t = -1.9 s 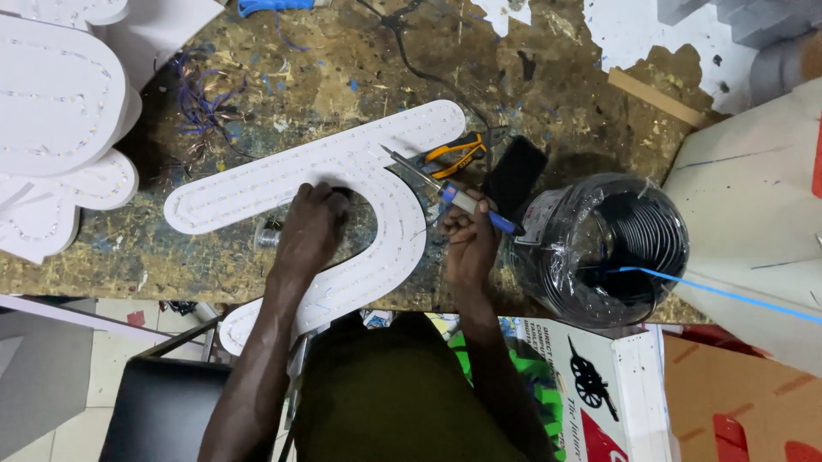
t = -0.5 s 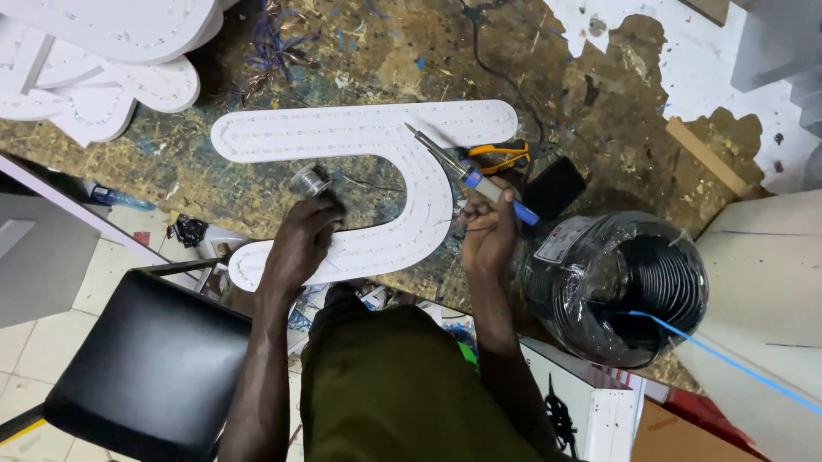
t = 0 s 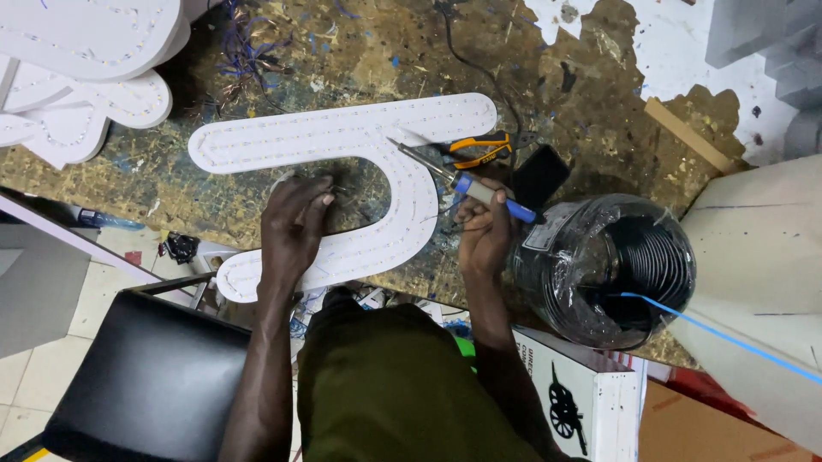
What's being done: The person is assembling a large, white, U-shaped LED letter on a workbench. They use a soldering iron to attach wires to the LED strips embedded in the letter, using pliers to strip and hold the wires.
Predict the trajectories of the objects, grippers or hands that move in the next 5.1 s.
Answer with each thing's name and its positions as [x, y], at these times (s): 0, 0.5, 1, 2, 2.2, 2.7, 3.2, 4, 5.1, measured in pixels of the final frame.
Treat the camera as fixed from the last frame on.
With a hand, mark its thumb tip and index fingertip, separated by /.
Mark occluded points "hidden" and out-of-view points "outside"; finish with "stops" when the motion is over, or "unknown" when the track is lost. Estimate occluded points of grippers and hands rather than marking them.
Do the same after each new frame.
blue-handled soldering iron: [465, 185] [452, 212] [439, 214] [436, 212] [436, 211] [441, 213] [439, 213] [438, 210] [516, 146]
short thin wire: [339, 195] [343, 203] [343, 207] [343, 208] [343, 207] [347, 209] [349, 207] [349, 205] [351, 168]
left hand: [326, 192]/[332, 184] [331, 204]/[333, 200] [334, 211]/[333, 207] [336, 207]/[336, 204] [336, 207]/[336, 204] [342, 208]/[342, 205] [344, 207]/[343, 203] [346, 203]/[346, 201] [346, 171]/[352, 165]
right hand: [503, 194]/[488, 183] [491, 204]/[473, 201] [477, 206]/[459, 204] [475, 204]/[457, 202] [476, 204]/[458, 202] [480, 207]/[463, 205] [477, 205]/[460, 204] [477, 202]/[460, 202] [562, 158]/[533, 165]

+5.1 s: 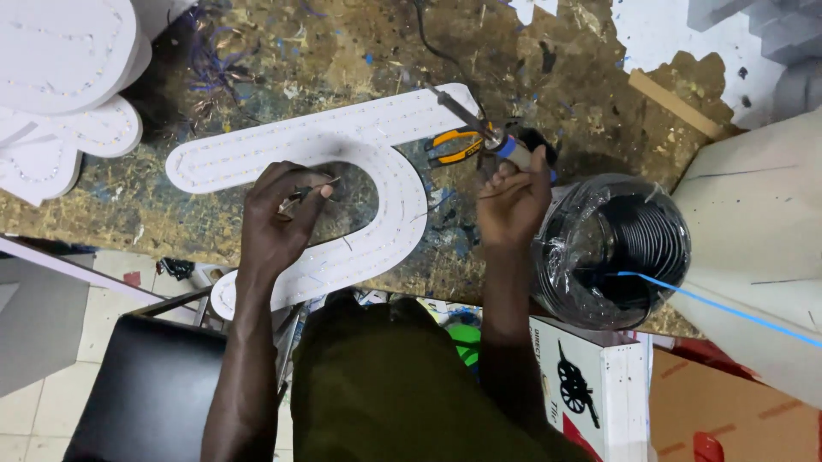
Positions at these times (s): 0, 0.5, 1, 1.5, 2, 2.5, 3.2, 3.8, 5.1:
blue-handled soldering iron: [498, 141] [474, 181] [461, 221] [455, 210] [457, 210] [458, 211] [456, 212] [456, 211] [471, 210]
short thin wire: [331, 181] [370, 166] [393, 172] stops
left hand: [327, 186]/[332, 179] [362, 159]/[368, 160] [388, 162]/[389, 164] stops
right hand: [545, 150]/[516, 159] [507, 178]/[491, 176] [498, 222]/[487, 221] [489, 208]/[474, 206] [491, 209]/[476, 207] [491, 211]/[477, 208] [490, 213]/[476, 209] [489, 211]/[475, 207] [507, 215]/[494, 207]

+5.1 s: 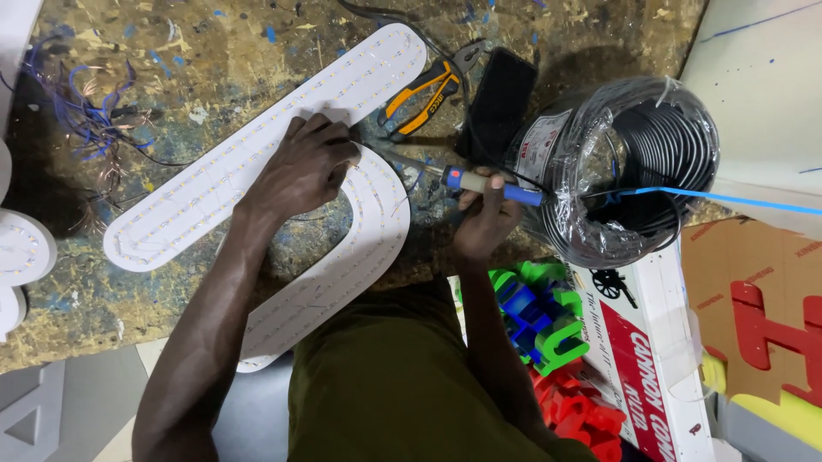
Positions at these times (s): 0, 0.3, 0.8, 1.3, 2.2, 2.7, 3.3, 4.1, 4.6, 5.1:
blue-handled soldering iron: [457, 178] [484, 100] [460, 113] [457, 129] [312, 120] [435, 17] outside stops
short thin wire: [353, 162] [356, 159] hidden hidden [292, 158] [292, 158] [292, 158] [350, 150] [349, 159] [348, 167]
left hand: [346, 166]/[349, 169] [347, 166]/[353, 166] [344, 168]/[355, 167] [345, 167]/[354, 150] [351, 141]/[361, 172] [462, 54]/[452, 60] [406, 51]/[409, 42] [337, 168]/[342, 151] [343, 165]/[339, 162] [345, 188]/[347, 180]
right hand: [499, 179]/[481, 172] [528, 125]/[502, 112] [499, 128]/[479, 117] [493, 144]/[473, 131] [468, 154]/[461, 133] [445, 110]/[440, 74] [485, 7]/outside [364, 164]/[356, 161] [356, 157]/[354, 154] [358, 161]/[360, 159]

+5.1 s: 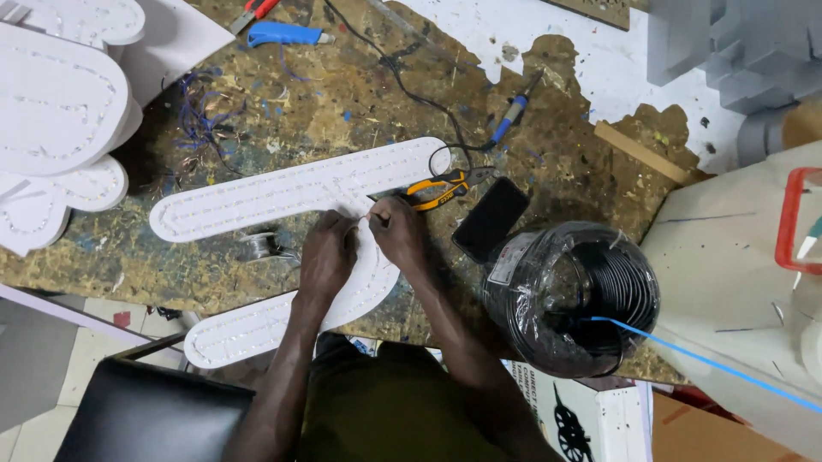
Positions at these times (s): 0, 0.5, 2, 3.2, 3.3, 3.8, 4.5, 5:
orange and black pliers: [439, 190] [439, 190] [439, 190] [442, 203] [441, 223] [435, 260] [412, 263] [392, 255]
right hand: [371, 217]/[373, 216] [383, 222]/[367, 212] [379, 226]/[368, 221] [440, 213]/[452, 212] [437, 221]/[453, 211] [411, 283]/[414, 269] [407, 276]/[402, 264] [401, 268]/[402, 242]

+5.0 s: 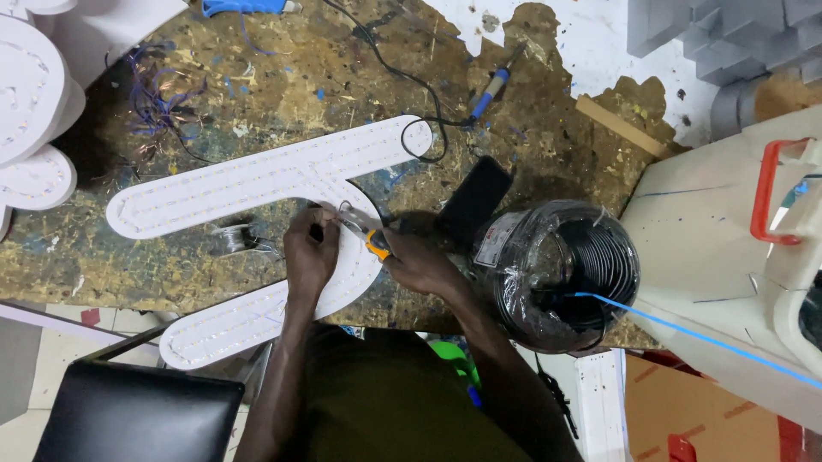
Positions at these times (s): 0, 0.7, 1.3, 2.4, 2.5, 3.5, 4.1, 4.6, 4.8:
orange and black pliers: [374, 240] [362, 226] [360, 222] [359, 220] [358, 220] [395, 240] [430, 231] stops
short thin wire: [343, 204] [331, 207] [325, 205] [322, 203] [321, 204] [344, 200] [344, 203] [334, 207] [334, 207]
right hand: [384, 254]/[384, 226] [369, 243]/[367, 216] [360, 245]/[364, 204] [359, 235]/[363, 206] [359, 236]/[362, 206] [393, 248]/[390, 217] [371, 224]/[364, 207] [336, 207]/[340, 212] [335, 209]/[338, 210]

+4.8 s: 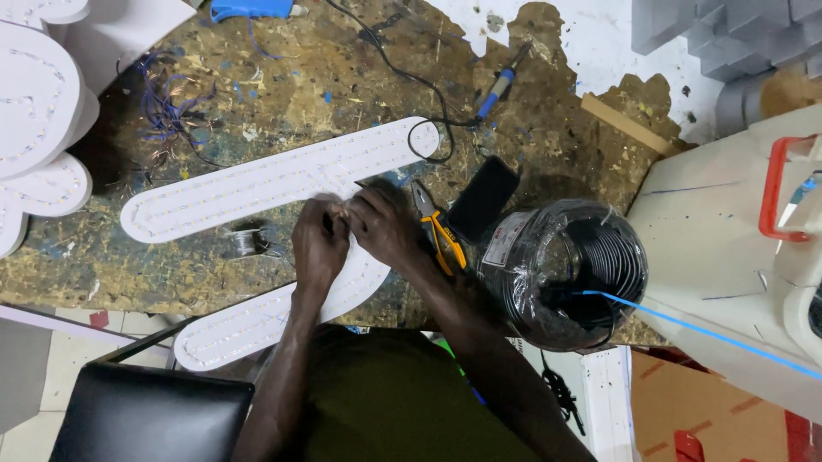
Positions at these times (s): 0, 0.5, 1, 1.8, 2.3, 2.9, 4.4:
left hand: [337, 212]/[338, 211] [335, 213]/[339, 218] [339, 218]/[342, 216] [306, 197]/[306, 189] [341, 215]/[335, 213] [347, 217]/[341, 220] [379, 205]/[386, 205]
right hand: [346, 210]/[349, 211] [349, 207]/[345, 207] [348, 200]/[346, 204] [359, 205]/[354, 205] [376, 205]/[369, 191] [355, 200]/[354, 203] [412, 204]/[415, 192]

